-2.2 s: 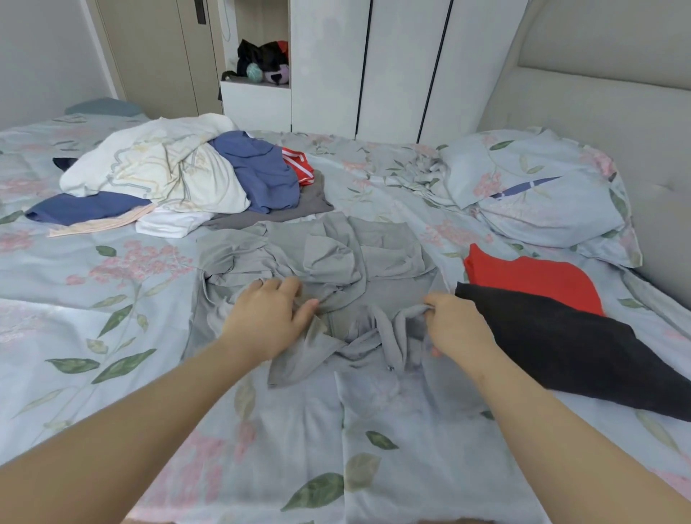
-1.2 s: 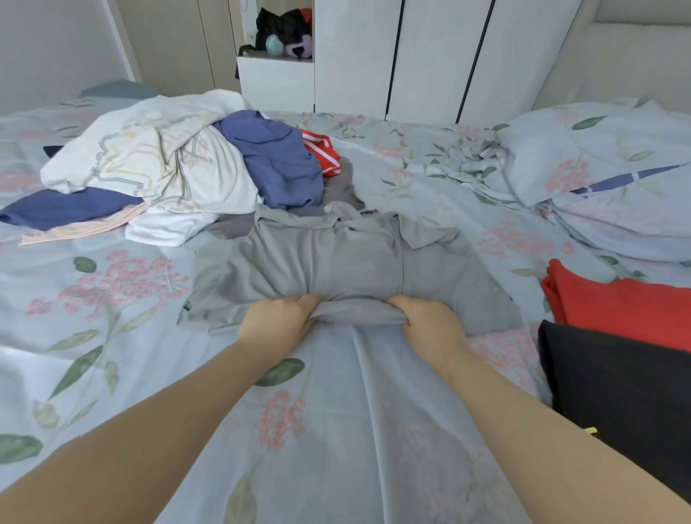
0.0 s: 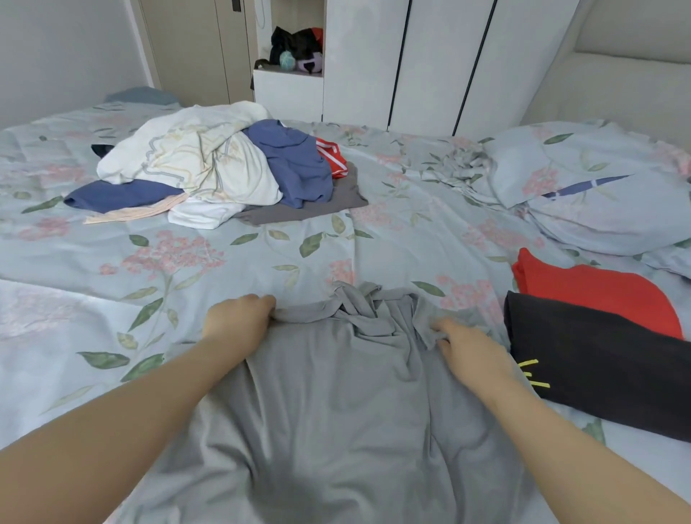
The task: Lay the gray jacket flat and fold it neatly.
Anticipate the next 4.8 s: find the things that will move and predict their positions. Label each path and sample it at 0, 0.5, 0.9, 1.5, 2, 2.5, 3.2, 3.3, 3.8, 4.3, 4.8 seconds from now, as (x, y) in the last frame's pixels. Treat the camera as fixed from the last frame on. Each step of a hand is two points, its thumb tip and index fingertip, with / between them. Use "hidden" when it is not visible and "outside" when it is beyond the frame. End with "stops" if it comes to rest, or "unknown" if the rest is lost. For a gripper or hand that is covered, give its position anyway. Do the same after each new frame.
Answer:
gray jacket: (340, 411) (342, 393) (346, 381) (346, 383) (351, 394) (352, 400) (356, 435) (360, 440) (352, 451) (355, 437) (353, 421)
left hand: (262, 308)/(269, 299) (260, 297)/(256, 267) (304, 298)/(304, 295) (258, 349)/(248, 322) (173, 424)/(165, 384) (196, 426)/(181, 454) (149, 451)/(148, 475) (157, 455)/(155, 479) (188, 454)/(138, 405) (341, 382)/(328, 363) (353, 371)/(325, 312)
right hand: (442, 334)/(435, 326) (421, 306)/(414, 280) (390, 292)/(382, 294) (418, 362)/(417, 342) (517, 432)/(531, 398) (527, 424)/(544, 405) (568, 433)/(565, 451) (565, 439)/(562, 444) (512, 442)/(533, 404) (454, 499)/(478, 496) (415, 462)/(430, 474)

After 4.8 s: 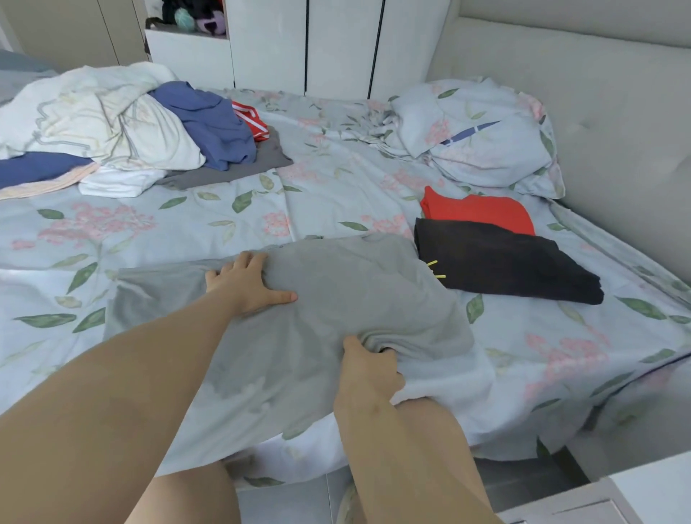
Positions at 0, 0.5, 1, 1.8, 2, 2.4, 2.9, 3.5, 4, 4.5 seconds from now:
gray jacket: (302, 330) (304, 335) (300, 331) (312, 229) (319, 236) (316, 283) (301, 329) (302, 331) (326, 310) (339, 301)
left hand: (297, 293)/(266, 253) (299, 291)/(282, 275) (301, 282)/(294, 278) (245, 91)/(208, 101) (239, 81)/(239, 72) (250, 140)/(269, 164) (252, 276)/(226, 285) (255, 324)/(215, 313) (277, 291)/(218, 288) (310, 255)/(311, 264)
right hand: (352, 341)/(366, 352) (359, 337)/(366, 347) (329, 340)/(336, 334) (426, 135)/(435, 164) (452, 118)/(443, 115) (394, 163)/(396, 174) (349, 280)/(381, 280) (334, 316)/(342, 314) (378, 297)/(410, 282) (378, 258)/(377, 253)

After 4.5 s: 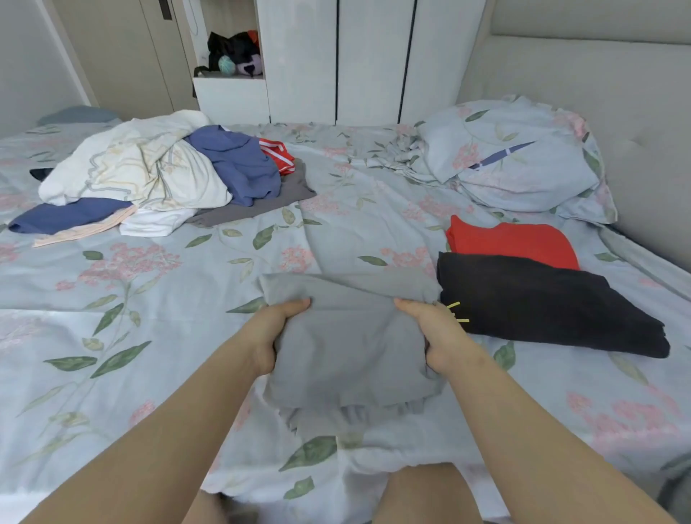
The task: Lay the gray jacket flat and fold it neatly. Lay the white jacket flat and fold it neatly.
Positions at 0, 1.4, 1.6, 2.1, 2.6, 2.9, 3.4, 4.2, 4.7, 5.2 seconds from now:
gray jacket: (351, 346) (522, 270) stops
white hooded jacket with red stripes: (154, 223) (154, 223) (154, 223) (154, 223) (161, 217) (154, 204) (147, 156) (199, 187) (389, 230) (418, 312)
bundle of cream, blue and pink clothes: (162, 167) (162, 167) (162, 167) (162, 167) (162, 167) (162, 167) (82, 250) (18, 301) (97, 267) (97, 267)
left hand: (316, 301)/(319, 308) (382, 259)/(387, 230) (289, 293)/(293, 262) (186, 264)/(192, 255) (165, 228)/(163, 231) (141, 212)/(137, 219) (74, 64)/(82, 82) (78, 11)/(92, 23) (224, 14)/(219, 11) (302, 244)/(284, 223)
right hand: (390, 303)/(390, 296) (425, 260)/(432, 240) (330, 276)/(337, 255) (232, 259)/(237, 246) (234, 240)/(234, 236) (230, 251)/(228, 247) (179, 158)/(176, 139) (205, 64)/(193, 51) outside (314, 294)/(336, 241)

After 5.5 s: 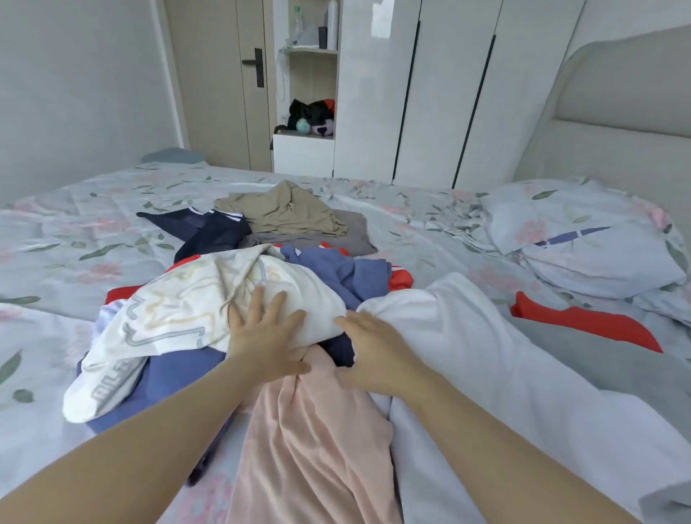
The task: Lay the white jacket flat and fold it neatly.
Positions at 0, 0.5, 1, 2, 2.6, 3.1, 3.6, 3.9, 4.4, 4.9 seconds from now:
white hooded jacket with red stripes: (497, 389) (497, 389) (497, 389) (422, 382) (423, 403) (431, 386) (416, 374) (382, 420) (380, 425) (380, 397)
bundle of cream, blue and pink clothes: (232, 330) (232, 320) (206, 218) (207, 248) stops
left hand: (312, 362)/(306, 305) (248, 341)/(264, 288) (175, 152)/(171, 139) (348, 332)/(353, 305) (385, 364)/(386, 364) (442, 367)/(434, 298) (350, 237)/(348, 250) (394, 368)/(376, 306) (355, 358)/(362, 334) (332, 308)/(328, 295)
right hand: (334, 367)/(335, 317) (321, 400)/(305, 339) (280, 162)/(281, 150) (389, 332)/(395, 309) (433, 387)/(443, 363) (444, 279)/(439, 279) (457, 232)/(451, 223) (390, 405)/(401, 350) (408, 346)/(402, 314) (394, 264)/(403, 245)

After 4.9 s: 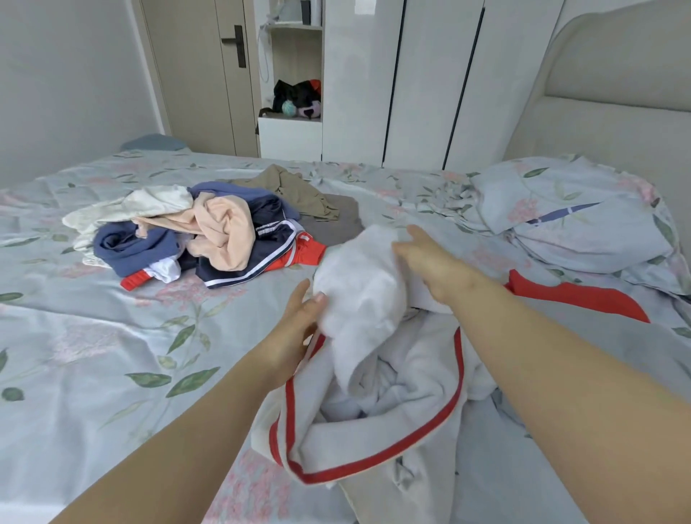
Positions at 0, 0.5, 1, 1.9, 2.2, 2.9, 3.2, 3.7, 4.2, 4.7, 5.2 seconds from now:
white hooded jacket with red stripes: (378, 378) (372, 380) (371, 371) (438, 241) (507, 128) (480, 276) (430, 318) (391, 401) (388, 393) (393, 370) (392, 405)
left hand: (330, 292)/(325, 279) (324, 249)/(319, 242) (344, 306)/(304, 308) outside/(319, 4) outside outside (315, 134)/(322, 68) (318, 321)/(320, 306) (322, 298)/(322, 313) (315, 246)/(329, 261) (347, 341)/(336, 326)
right hand: (391, 244)/(399, 226) (391, 295)/(417, 267) (391, 307)/(404, 301) outside unknown

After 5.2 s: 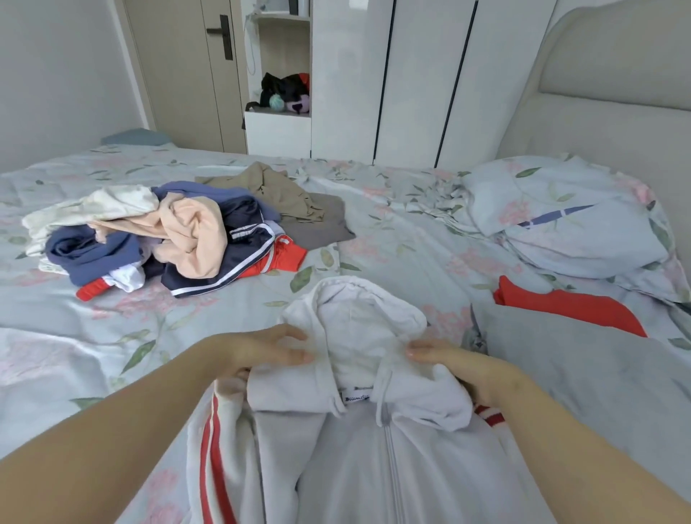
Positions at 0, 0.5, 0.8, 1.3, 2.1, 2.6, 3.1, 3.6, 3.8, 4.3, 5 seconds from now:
white hooded jacket with red stripes: (367, 432) (359, 448) (355, 426) (350, 316) (353, 347) (337, 340) (351, 355) (363, 402) (367, 395) (364, 402) (350, 400)
left hand: (317, 362)/(309, 342) (303, 403)/(273, 366) (291, 364)/(276, 356) (296, 221)/(284, 202) (275, 316)/(262, 311) (212, 237)/(218, 231) (296, 396)/(295, 373) (264, 516)/(255, 421) (258, 469)/(236, 429) (228, 403)/(230, 415) (223, 405)/(155, 372)
right hand: (403, 353)/(397, 355) (384, 420)/(405, 370) (384, 383)/(393, 351) (388, 235)/(398, 212) (336, 330)/(338, 313) (335, 332)/(338, 313) (335, 393)/(334, 365) outside/(389, 443) (413, 477)/(450, 439) (386, 523)/(392, 435) outside/(402, 441)

